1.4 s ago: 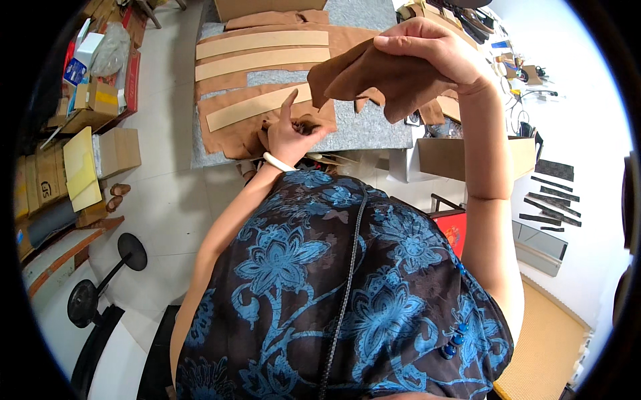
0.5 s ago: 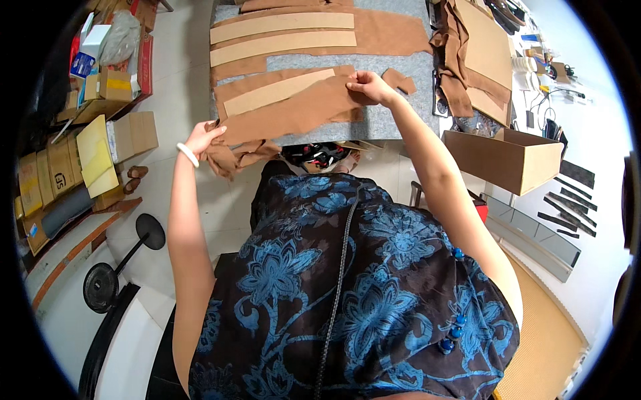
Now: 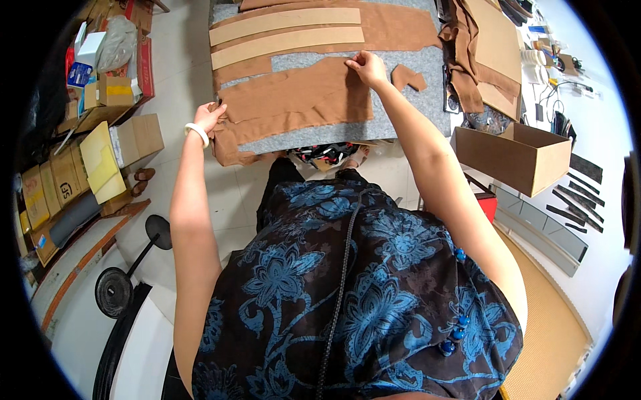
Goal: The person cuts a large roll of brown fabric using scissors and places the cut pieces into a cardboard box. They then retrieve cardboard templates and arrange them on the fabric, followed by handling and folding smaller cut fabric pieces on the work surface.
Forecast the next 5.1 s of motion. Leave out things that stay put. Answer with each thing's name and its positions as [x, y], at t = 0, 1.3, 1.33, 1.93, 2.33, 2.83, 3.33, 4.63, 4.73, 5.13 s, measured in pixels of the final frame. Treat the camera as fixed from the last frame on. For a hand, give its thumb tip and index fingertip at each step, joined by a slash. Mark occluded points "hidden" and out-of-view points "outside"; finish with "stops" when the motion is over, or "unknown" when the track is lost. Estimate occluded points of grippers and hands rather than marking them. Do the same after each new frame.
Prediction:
long brown fabric strip: [290, 90] [291, 93] [291, 93] [279, 92] [271, 94] [273, 98] [271, 100] [266, 98] [264, 98] [300, 96]
bunch of brown fabric scraps: [228, 148] [244, 155] [247, 157] hidden hidden hidden hidden hidden hidden hidden
left hand: [226, 105]/[222, 103] [235, 132]/[231, 115] [240, 136]/[237, 114] [252, 126]/[243, 100] [254, 130]/[252, 101] [242, 132]/[237, 106] [250, 145]/[229, 122] [268, 146]/[248, 122] [273, 141]/[254, 116] [274, 141]/[254, 115]
right hand: [346, 63]/[356, 62] [337, 95]/[330, 81] [332, 100]/[322, 84] [294, 105]/[287, 94] [288, 111]/[278, 93] [277, 97]/[273, 90] [275, 94]/[277, 87] [286, 125]/[271, 110] [282, 125]/[268, 110] [348, 108]/[340, 90]

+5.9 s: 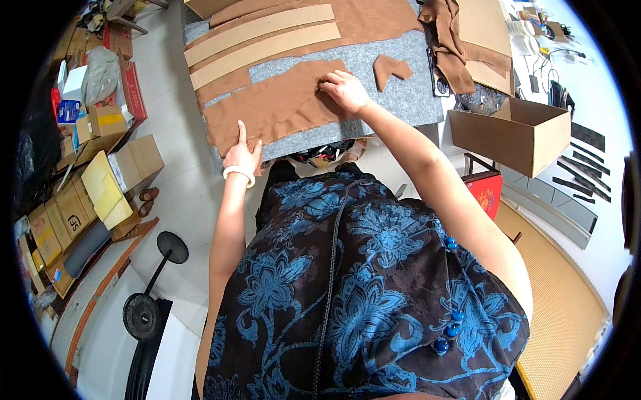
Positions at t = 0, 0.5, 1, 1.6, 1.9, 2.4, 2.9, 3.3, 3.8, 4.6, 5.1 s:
long brown fabric strip: [274, 98] [275, 97] [275, 97] [275, 96] [268, 91] [258, 22] [265, 18] stops
wide brown fabric rectangle: [282, 123] [282, 123] [282, 123] [282, 123] [282, 123] [282, 123] [282, 123] [282, 123] [282, 123] [279, 106] [278, 93]
bunch of brown fabric scraps: [257, 168] [257, 169] [257, 167] [268, 173] [269, 173] [268, 180] [252, 174] [307, 158] [400, 74] [412, 83] [412, 83]
left hand: [259, 143]/[239, 120] [259, 144]/[239, 120] [259, 142]/[240, 120] [257, 162]/[241, 153] [258, 163]/[246, 158] [253, 170]/[246, 167] [199, 141]/[223, 115] [244, 136]/[263, 130] [230, 141]/[225, 139] [206, 115]/[202, 120] [216, 104]/[204, 110]
right hand: [329, 91]/[323, 86] [327, 93]/[326, 86] [313, 91]/[303, 73] [316, 95]/[306, 76] [315, 78]/[306, 71] [308, 9]/outside [271, 163]/[259, 161] [330, 156]/[320, 146] [408, 74]/[419, 63] [341, 61]/[347, 63] [338, 49]/[344, 50]

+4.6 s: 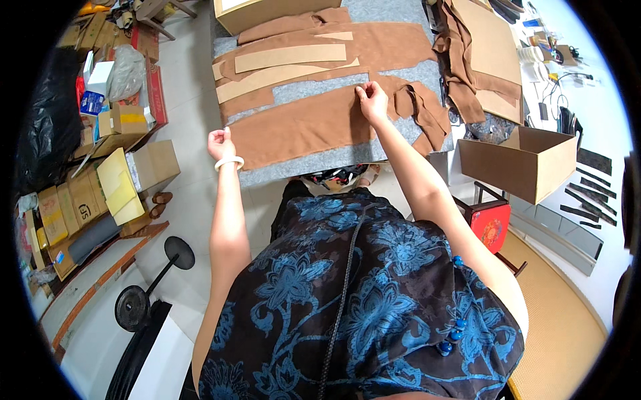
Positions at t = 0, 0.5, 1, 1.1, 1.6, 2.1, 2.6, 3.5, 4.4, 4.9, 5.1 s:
wide brown fabric rectangle: [298, 127] [298, 115] [303, 113] [304, 120] [310, 130] [318, 144] stops
bunch of brown fabric scraps: [421, 108] [421, 108] [421, 108] [421, 108] [421, 108] [421, 108] [421, 108] [421, 108] [421, 108] [425, 102] [410, 99]
short brown fabric piece: hidden hidden hidden hidden [394, 88] [476, 82] [466, 119] [295, 171] [313, 123] [329, 126] [329, 126]
narrow brown fabric strip: hidden hidden hidden hidden hidden hidden hidden hidden hidden [437, 103] [455, 82]
left hand: [227, 128]/[224, 132] [238, 119]/[226, 123] [232, 123]/[227, 124] [228, 134]/[224, 136] [239, 135]/[232, 132] [338, 97]/[336, 89] [418, 83]/[416, 79] [281, 154]/[287, 151] [251, 141]/[238, 134] [295, 122]/[289, 112] [331, 94]/[329, 88]
right hand: [358, 88]/[363, 90] [356, 76]/[362, 77] [358, 80]/[363, 81] [363, 91]/[367, 90] [388, 93]/[395, 88] [464, 75]/[465, 74] [444, 82]/[452, 79] [318, 169]/[320, 158] [372, 108]/[380, 107] [453, 73]/[454, 69] [473, 51]/[473, 42]

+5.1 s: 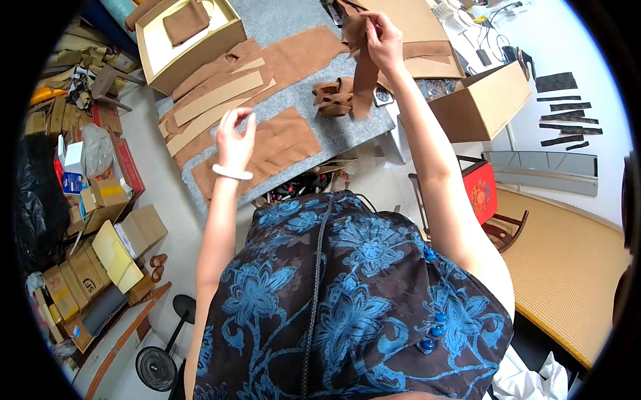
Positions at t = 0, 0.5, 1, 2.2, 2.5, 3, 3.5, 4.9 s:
narrow brown fabric strip: [363, 60] [277, 62] [252, 89] [226, 129] [246, 149] [253, 149] [247, 150] [264, 138]
left hand: [251, 117]/[248, 113] [244, 28]/[263, 18] [242, 45]/[250, 29] [186, 128]/[182, 132] [215, 170]/[211, 173] [201, 173]/[196, 177] [221, 168]/[214, 163] [258, 92]/[254, 87]
right hand: [368, 24]/[363, 16] [323, 16]/[302, 4] [284, 29]/[276, 11] [270, 134]/[273, 133] [279, 140]/[287, 136] [298, 113]/[304, 109] [282, 133]/[280, 121] [385, 30]/[382, 20]

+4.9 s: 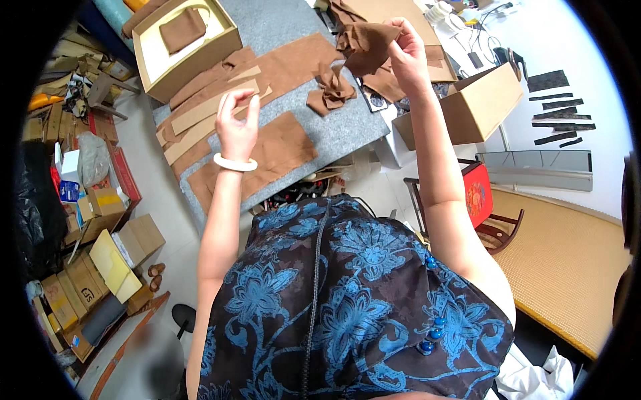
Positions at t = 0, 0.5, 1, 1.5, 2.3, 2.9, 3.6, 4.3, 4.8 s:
irregular brown fabric scrap: [366, 45] [335, 55] [193, 178] [173, 207] [187, 194] [224, 189] [247, 169] stops
small V-shaped brown fabric scrap: [319, 101] [319, 101] [319, 101] [319, 101] [319, 101] [319, 101] [318, 99] [284, 156] [223, 180]
left hand: [257, 101]/[253, 95] [332, 94]/[334, 71] [215, 162]/[226, 127] [216, 169]/[209, 150] [219, 156]/[208, 142] [234, 193]/[229, 177] [251, 166]/[243, 159] [259, 133]/[275, 128] [210, 182]/[213, 180]
right hand: [383, 37]/[380, 28] outside [280, 106]/[281, 106] [231, 153]/[228, 161] [235, 133]/[245, 104] [262, 158]/[271, 155] [319, 111]/[322, 108] [310, 177]/[312, 170] [280, 142]/[280, 139]

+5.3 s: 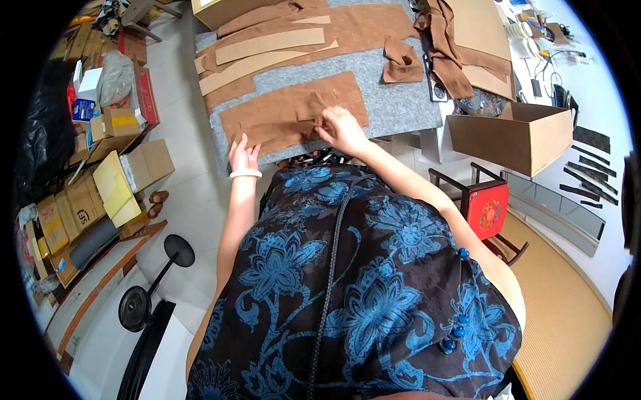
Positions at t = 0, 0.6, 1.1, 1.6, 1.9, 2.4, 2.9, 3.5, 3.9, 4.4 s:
bunch of brown fabric scraps: [403, 61] [403, 61] [403, 61] [403, 61] [403, 61] [403, 61] [400, 53] [412, 61] [390, 87] [332, 100]
irregular brown fabric scrap: [292, 130] [304, 121] [384, 96] [383, 131] [346, 130] [299, 112] [303, 116] hidden hidden hidden
small V-shaped brown fabric scrap: [243, 140] [279, 147] hidden hidden hidden hidden hidden hidden hidden hidden
left hand: [245, 134]/[240, 134] [285, 153]/[284, 147] [246, 120]/[234, 131] [334, 85]/[336, 76] [311, 88]/[346, 103] [276, 118]/[276, 109] [275, 126]/[265, 120] [379, 26]/[401, 31] [388, 81]/[391, 62] [283, 124]/[282, 120]
right hand: [321, 130]/[325, 123] [316, 108]/[325, 105] [402, 100]/[405, 100] [394, 124]/[395, 121] [356, 127]/[357, 126] [322, 102]/[324, 101] [394, 72]/[396, 68] [452, 30]/[446, 15] [405, 70]/[408, 64] [383, 77]/[393, 76]

